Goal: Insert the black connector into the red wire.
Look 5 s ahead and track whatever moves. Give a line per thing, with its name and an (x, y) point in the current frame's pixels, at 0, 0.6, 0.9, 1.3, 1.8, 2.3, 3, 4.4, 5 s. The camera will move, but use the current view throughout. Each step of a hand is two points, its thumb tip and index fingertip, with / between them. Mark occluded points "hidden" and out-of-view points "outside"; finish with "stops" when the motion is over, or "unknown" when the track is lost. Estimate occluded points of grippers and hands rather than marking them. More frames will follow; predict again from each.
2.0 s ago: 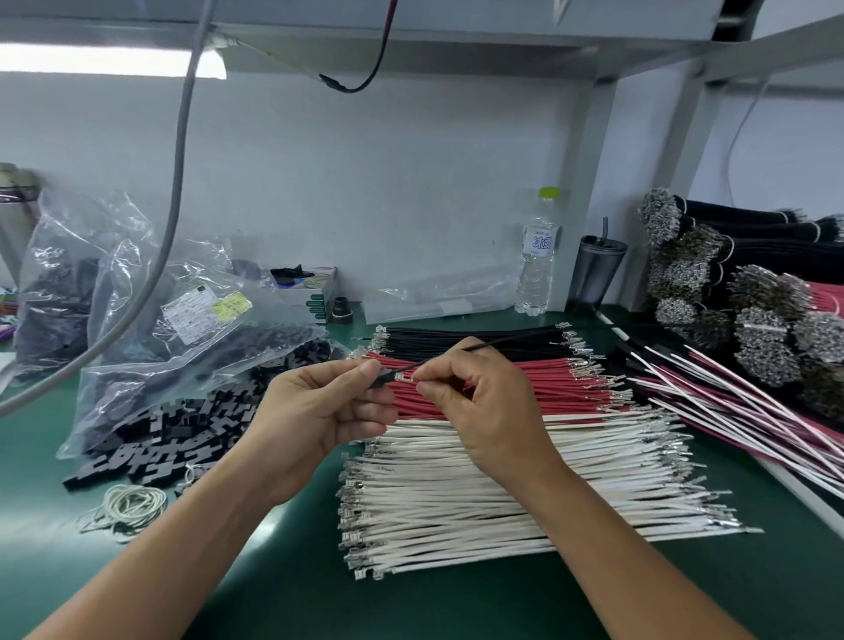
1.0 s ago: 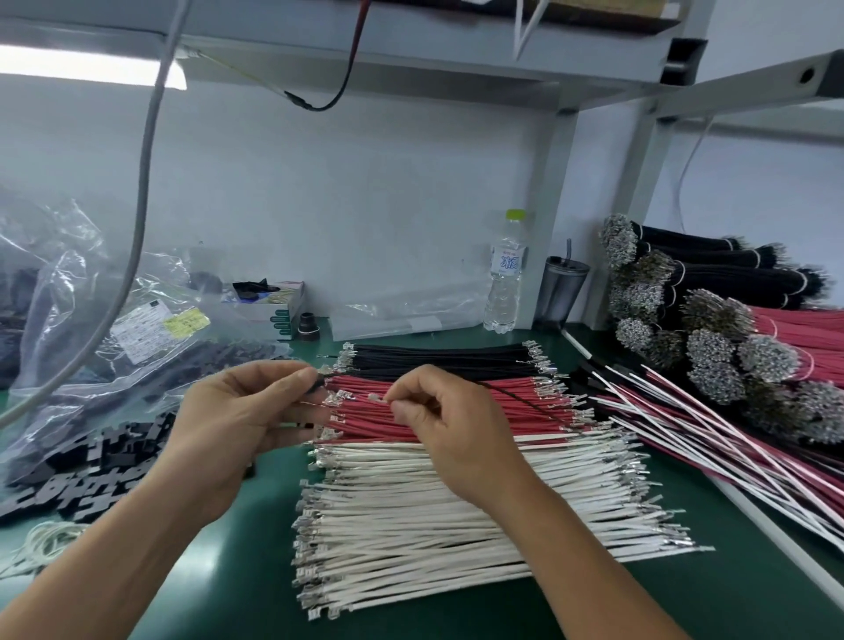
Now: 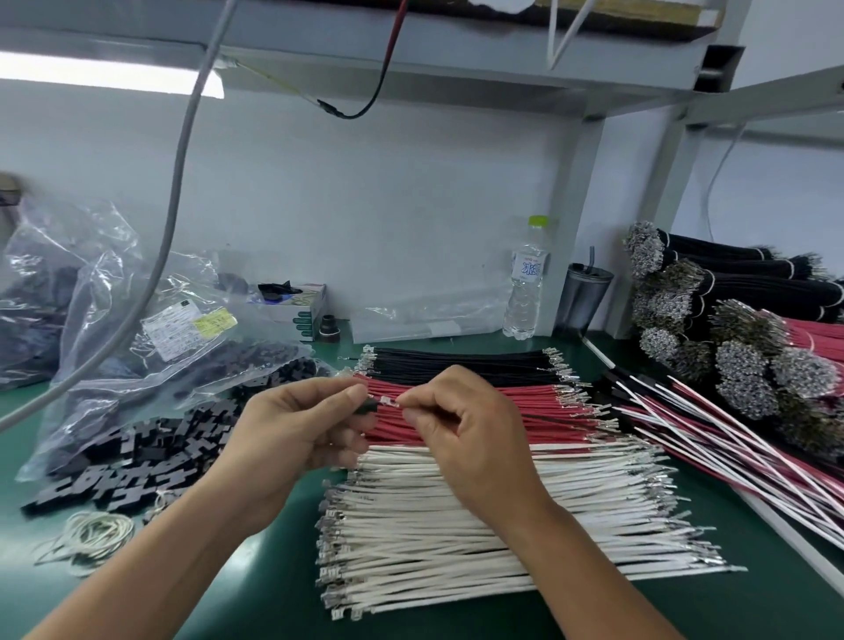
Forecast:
black plastic connector: (367, 406) (365, 406) (365, 413) (358, 407) (378, 413) (362, 412) (341, 411) (353, 417) (363, 425)
black wire with terminals: (538, 408) (531, 419) (532, 424) hidden hidden hidden hidden hidden hidden
red wire with terminals: (401, 405) (398, 406) (390, 415) (384, 409) (398, 413) (389, 429) (388, 419) hidden hidden
left hand: (361, 395)/(369, 393) (354, 392)/(373, 399) (359, 401)/(373, 408) (351, 391)/(371, 402) (380, 413)/(381, 404) (362, 425)/(365, 417) (363, 418)/(365, 415) (370, 438)/(375, 416) (381, 442)/(383, 432)
right hand: (407, 407)/(399, 402) (409, 404)/(398, 404) (404, 411)/(396, 411) (400, 404)/(401, 401) (399, 409)/(401, 410) (394, 434)/(398, 437) (388, 467)/(400, 447) (413, 418)/(411, 428) (409, 423)/(410, 432)

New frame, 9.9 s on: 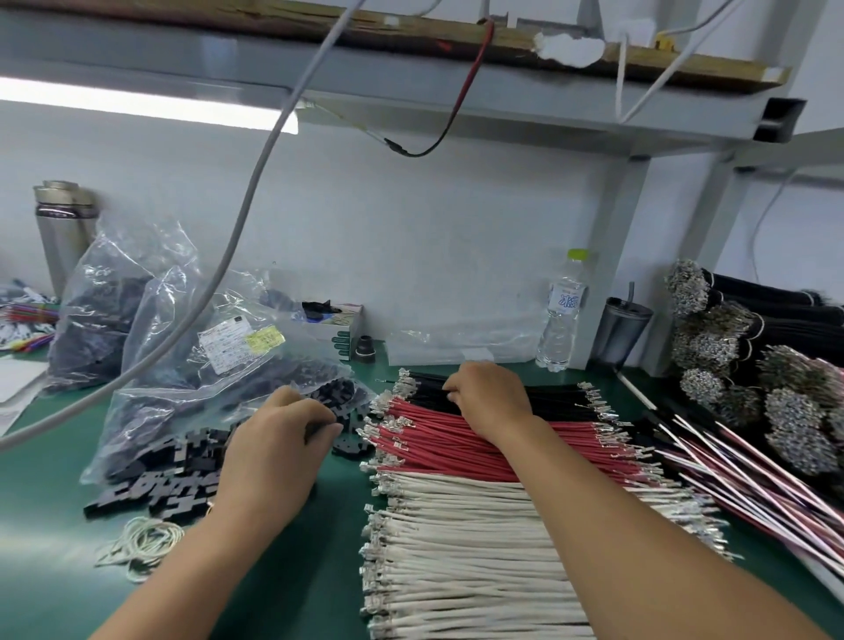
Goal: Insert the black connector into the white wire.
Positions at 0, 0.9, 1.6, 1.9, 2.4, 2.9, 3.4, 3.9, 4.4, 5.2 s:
black plastic connector: (314, 429) hidden (331, 420) (347, 424) (384, 446) (385, 450) (388, 456) (395, 454) (411, 438) (359, 396)
black wire with terminals: hidden hidden (445, 356) (454, 390) (454, 444) (579, 487) (590, 492) (577, 488) (582, 463) (487, 357)
left hand: (335, 423)/(333, 421) (345, 399)/(354, 412) (351, 420)/(356, 394) (359, 430)/(372, 411) (406, 464)/(410, 433) (406, 469)/(407, 436) (402, 476)/(406, 449) (410, 471)/(414, 442) (414, 449)/(417, 431) (354, 403)/(357, 389)
right hand: (459, 389)/(448, 387) (448, 356)/(457, 361) (435, 360)/(456, 371) (449, 391)/(474, 396) (464, 432)/(463, 455) (449, 463)/(444, 457) (446, 451)/(440, 459) (436, 447)/(438, 451) (451, 420)/(459, 426) (452, 391)/(440, 394)

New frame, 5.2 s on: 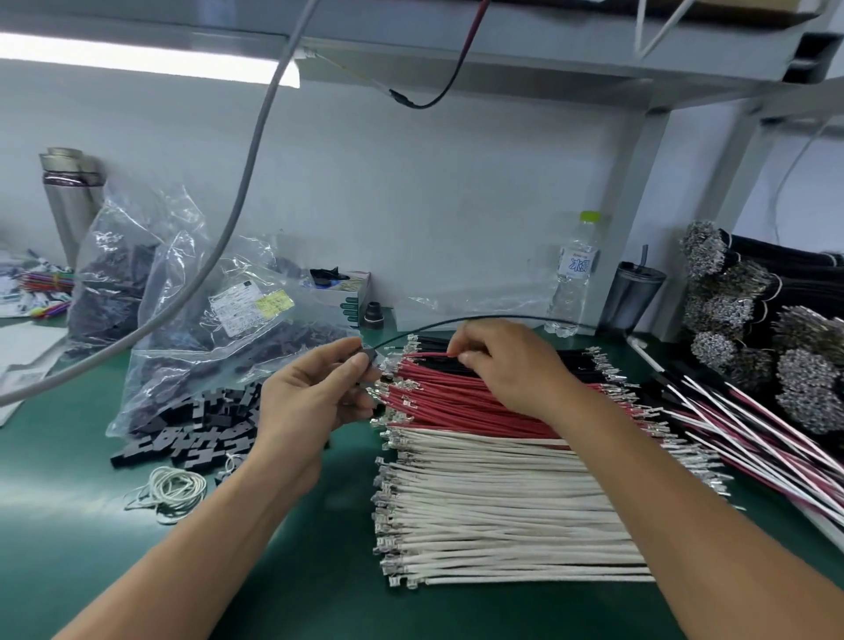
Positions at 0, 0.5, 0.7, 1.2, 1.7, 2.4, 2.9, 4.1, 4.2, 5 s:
black plastic connector: (368, 356) (409, 387) (409, 391) (407, 400) (424, 416) (416, 419) hidden (394, 395) stops
black wire with terminals: (494, 317) (493, 370) (476, 378) (478, 383) (526, 382) (527, 390) (530, 372) (512, 400) (512, 402) (571, 406)
red wire with terminals: (442, 355) (613, 457) (637, 480) (649, 493) (657, 500) (630, 510) (610, 497) (546, 439) (553, 444) hidden
left hand: (363, 362)/(366, 349) (400, 395)/(411, 383) (403, 399)/(414, 388) (398, 401)/(413, 392) (417, 421)/(423, 409) (412, 415)/(421, 409) (423, 399)/(416, 419) (405, 408)/(406, 396) (403, 409)/(404, 397) (407, 416)/(409, 399)
right hand: (459, 353)/(448, 355) (462, 412)/(450, 411) (462, 410)/(465, 419) (465, 398)/(476, 421) (460, 414)/(478, 432) (430, 414)/(449, 441) (446, 405)/(460, 436) (425, 486)/(436, 483) (421, 496)/(434, 490) (455, 409)/(456, 419)

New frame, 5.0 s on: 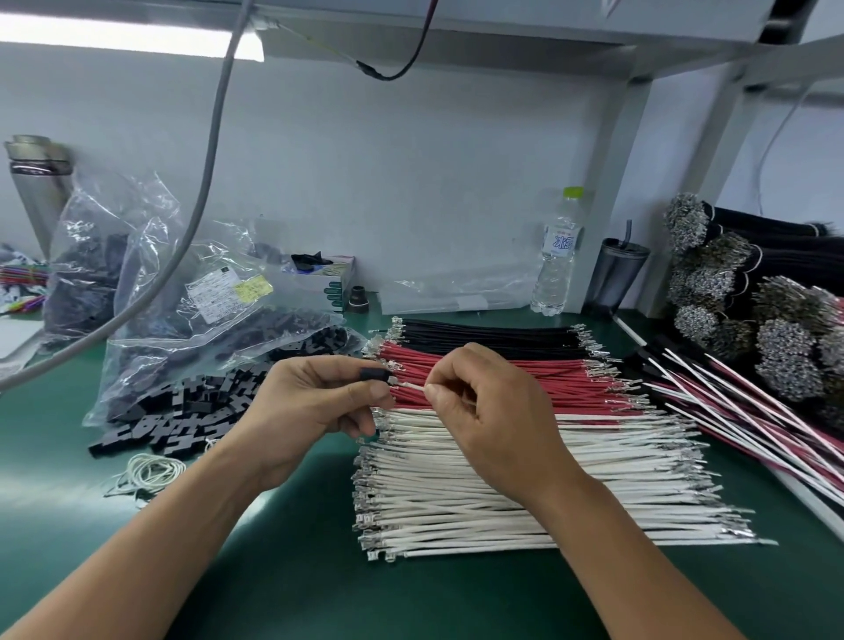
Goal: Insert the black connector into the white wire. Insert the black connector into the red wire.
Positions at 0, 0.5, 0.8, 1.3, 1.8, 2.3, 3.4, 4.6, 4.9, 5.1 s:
black plastic connector: (374, 376) (376, 376) (377, 376) (384, 390) (381, 388) (357, 298) hidden hidden hidden hidden
white wire with terminals: (422, 388) (420, 388) (418, 387) (407, 395) (406, 392) (459, 324) hidden hidden hidden hidden
black plastic connector: hidden hidden hidden hidden hidden hidden (337, 394) (328, 370) (363, 366) (371, 376)
black wire with terminals: hidden hidden hidden hidden hidden hidden hidden (569, 212) (435, 329) (424, 372)
left hand: (384, 394)/(388, 378) (390, 396)/(389, 377) (392, 400)/(391, 381) (396, 407)/(403, 394) (392, 400)/(400, 394) (309, 328)/(321, 310) (352, 404)/(359, 384) (347, 382)/(344, 364) (367, 384)/(364, 362) (381, 394)/(376, 369)
right hand: (432, 385)/(433, 395) (430, 381)/(428, 387) (427, 380)/(427, 385) (425, 388)/(423, 392) (415, 383)/(424, 390) (477, 331)/(477, 333) (509, 330)/(497, 328) (567, 146)/(562, 125) (446, 324)/(443, 323) (433, 375)/(424, 364)

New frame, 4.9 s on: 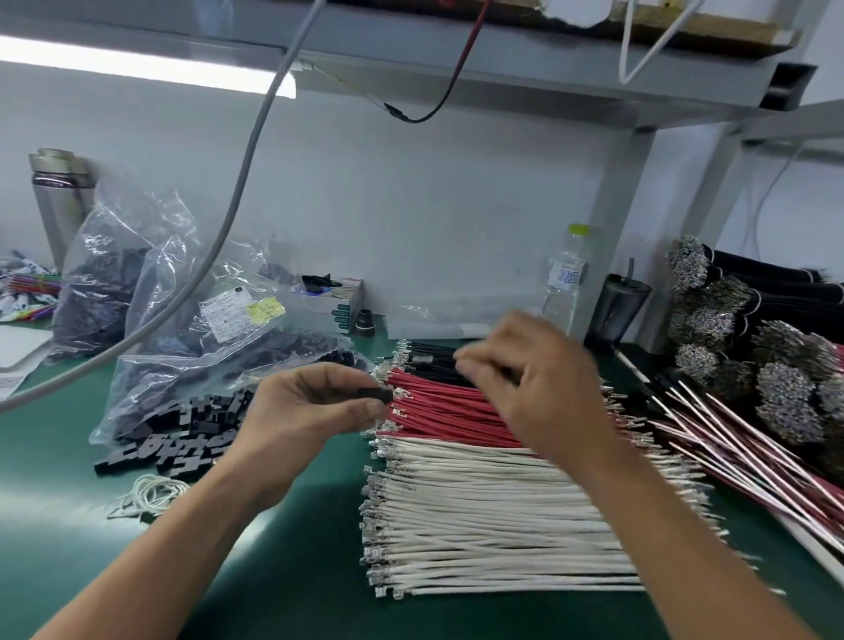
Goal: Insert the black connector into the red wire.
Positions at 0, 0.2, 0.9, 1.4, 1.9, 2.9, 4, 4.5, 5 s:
black plastic connector: (376, 395) (383, 405) (387, 412) (383, 418) (395, 420) (366, 383) (390, 402) stops
black wire with terminals: (448, 362) (435, 402) (571, 433) (558, 445) (561, 453) (434, 359) (435, 395) (427, 401) (427, 398)
left hand: (379, 413)/(376, 390) (393, 423)/(387, 398) (394, 430)/(390, 405) (393, 436)/(392, 408) (398, 430)/(396, 408) (361, 386)/(363, 380) (382, 399)/(394, 394) stops
right hand: (460, 357)/(457, 356) (443, 406)/(435, 394) (439, 410)/(434, 399) (430, 419)/(425, 411) (424, 422)/(421, 414) (432, 394)/(433, 398) (439, 407)/(438, 406) (439, 405)/(435, 409) (440, 402)/(441, 404)

